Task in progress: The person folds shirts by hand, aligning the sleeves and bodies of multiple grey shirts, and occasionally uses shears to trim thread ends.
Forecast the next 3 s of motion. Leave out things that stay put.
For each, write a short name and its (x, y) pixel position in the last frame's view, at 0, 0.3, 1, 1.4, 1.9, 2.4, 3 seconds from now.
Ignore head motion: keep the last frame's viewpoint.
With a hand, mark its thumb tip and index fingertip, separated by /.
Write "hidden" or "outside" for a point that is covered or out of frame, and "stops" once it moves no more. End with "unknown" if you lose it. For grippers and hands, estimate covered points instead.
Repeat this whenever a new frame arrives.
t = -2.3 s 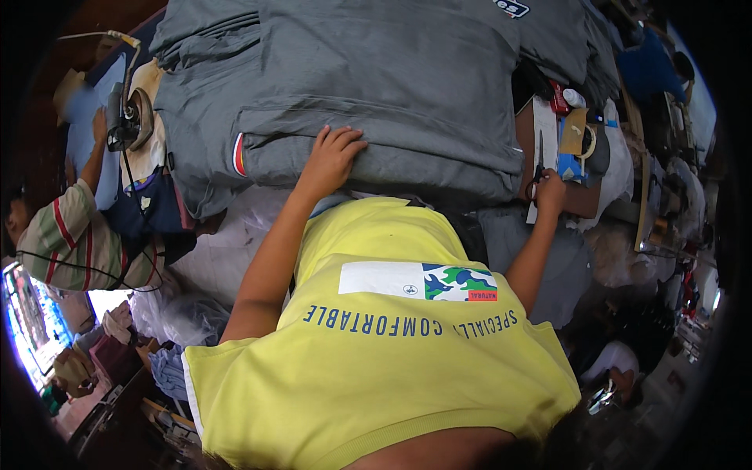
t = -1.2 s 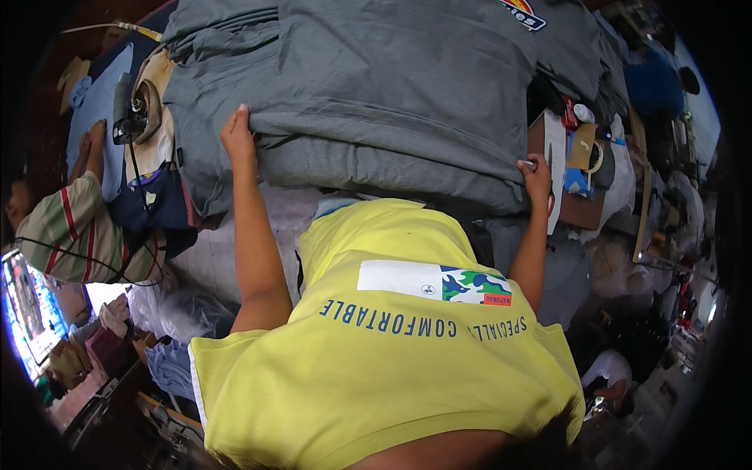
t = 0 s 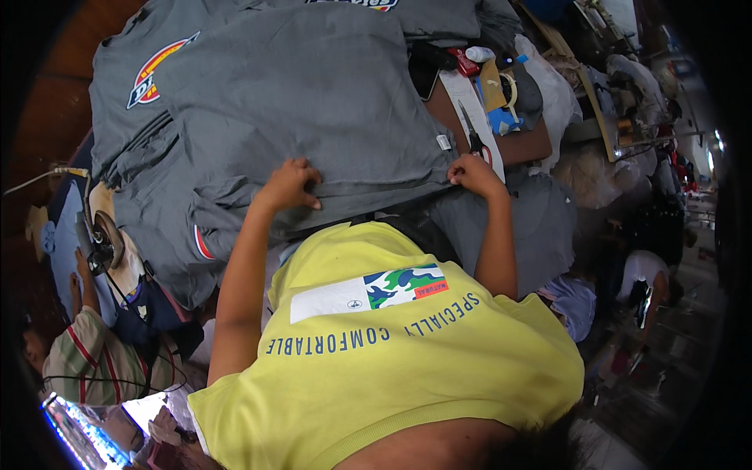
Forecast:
grey sleeveless Dickies shirt: (311, 106) (301, 90) (294, 121) (312, 124) (329, 174) (313, 147) (283, 135)
left hand: (316, 198)/(314, 182) (311, 144)/(308, 144) (272, 124)/(260, 115) (310, 228)/(307, 214) (263, 213)/(257, 197) (203, 204)/(197, 152) (61, 110)/(56, 86)
right hand: (453, 184)/(453, 177) (337, 210)/(321, 196) (315, 122)/(308, 111) (332, 144)/(328, 137) (364, 163)/(357, 162) (414, 119)/(390, 68) outside

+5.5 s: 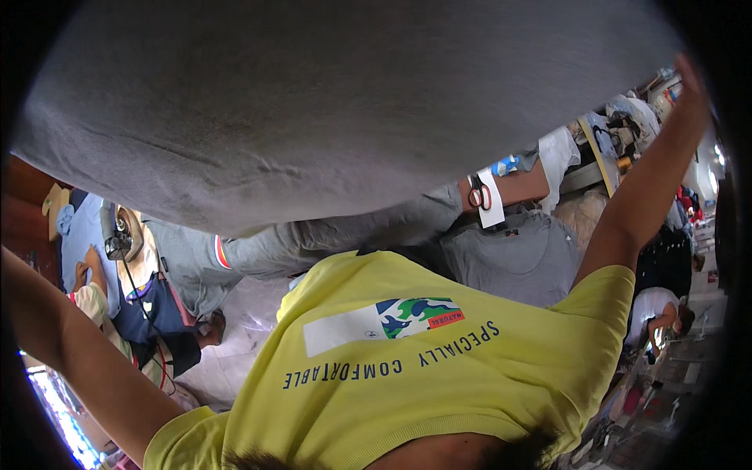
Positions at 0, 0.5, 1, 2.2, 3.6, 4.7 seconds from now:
grey sleeveless Dickies shirt: hidden hidden (321, 143) (328, 190) (338, 185) (335, 178)

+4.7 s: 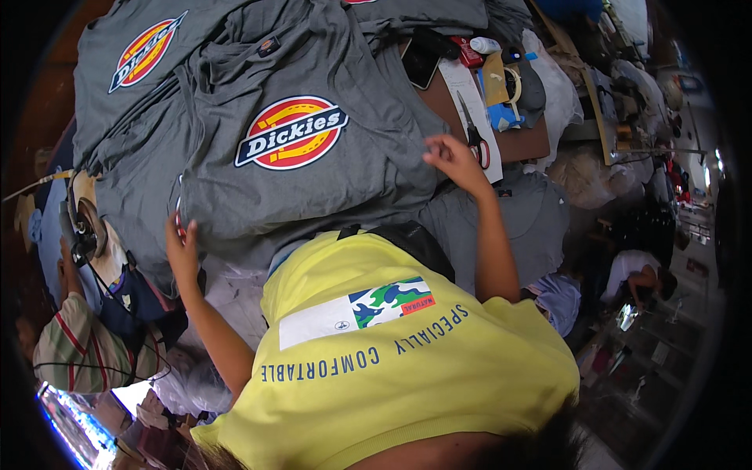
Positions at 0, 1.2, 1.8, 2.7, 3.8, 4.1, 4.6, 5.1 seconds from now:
grey sleeveless Dickies shirt: (300, 135) (308, 156) (316, 199) (328, 160) (306, 165) (342, 230) (319, 150) (315, 147)
left hand: (195, 224)/(181, 217) (205, 168)/(235, 159) (177, 231)/(174, 203) (287, 165)/(268, 163) (192, 195)/(197, 187) (164, 309)/(169, 283) (184, 108)/(197, 105) (187, 94)/(208, 93)
right hand: (426, 163)/(428, 147) (397, 122)/(385, 118) (491, 155)/(467, 139) (294, 166)/(295, 151) (404, 98)/(385, 99) (547, 161)/(523, 146) (410, 41)/(395, 47) (402, 28)/(376, 40)

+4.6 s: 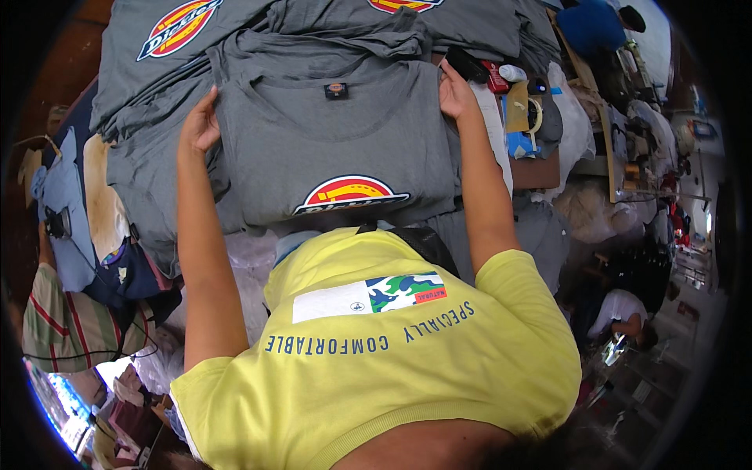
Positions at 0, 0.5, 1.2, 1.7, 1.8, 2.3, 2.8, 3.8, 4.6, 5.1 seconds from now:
small piece of masking tape: hidden hidden hidden hidden hidden (523, 156) (518, 152) (361, 137) stops
left hand: (213, 90)/(226, 89) (217, 76)/(238, 79) (215, 100)/(208, 102) (224, 119)/(217, 120) (224, 119)/(218, 121) (224, 120)/(218, 123) (225, 121)/(219, 123) (231, 119)/(225, 118) (261, 238)/(252, 233) (245, 251)/(241, 235)
right hand: (444, 60)/(429, 64) (438, 46)/(411, 53) (494, 88)/(488, 88) (538, 136)/(529, 138) (541, 140)/(535, 139) (530, 151)/(529, 151) (521, 151)/(521, 151) (363, 134)/(370, 109) (445, 209)/(452, 198) (448, 219)/(451, 208)

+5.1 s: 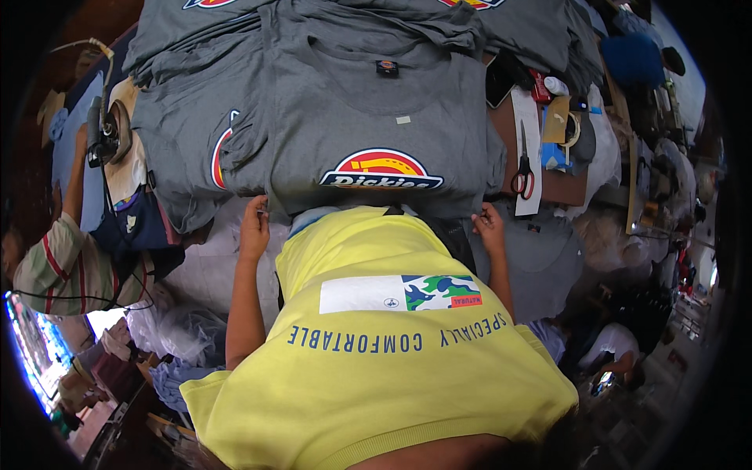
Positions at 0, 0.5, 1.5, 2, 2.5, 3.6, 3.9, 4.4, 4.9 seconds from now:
grey sleeveless Dickies shirt: (380, 135) (383, 138) (469, 143) (564, 140) (514, 176) (576, 326) (632, 227) (576, 31) (585, 48)
grey sleeveless Dickies shirt: hidden hidden hidden (399, 100) (399, 100) (399, 100) (399, 100) (399, 100) (380, 113)
left hand: (264, 214)/(263, 197) (279, 209)/(269, 197) (141, 74)/outside unknown
right hand: (473, 217)/(477, 207) (462, 221)/(471, 210) (656, 211)/(680, 171) (685, 252)/(689, 235) (555, 175)/(550, 156) (612, 346)/(620, 329) (671, 216)/(675, 205) (587, 46)/(588, 31) (467, 179)/(477, 166)

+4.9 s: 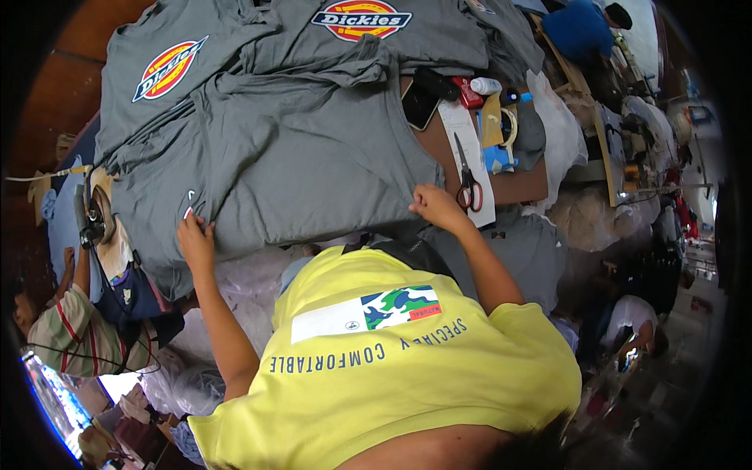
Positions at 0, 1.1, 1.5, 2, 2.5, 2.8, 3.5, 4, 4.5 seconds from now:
grey sleeveless Dickies shirt: (317, 164) (272, 153) (304, 135) stops
black smartphone: (419, 105) hidden hidden hidden (439, 111) (443, 111) (449, 128) stops
left hand: (209, 223)/(198, 221) (77, 97)/(76, 84) (204, 194)/(188, 183) (210, 201)/(200, 192) (210, 202)/(200, 192) (209, 203)/(199, 193) (216, 209)/(205, 198) (236, 252)/(237, 234) (198, 242)/(198, 237)
right hand: (412, 207)/(420, 192) (497, 20)/(508, 6) (430, 115)/(428, 105) (414, 102)/(411, 89) (435, 109)/(438, 82) (431, 119)/(456, 99) (435, 127)/(477, 122) (457, 132)/(460, 125) (454, 110)/(458, 100)

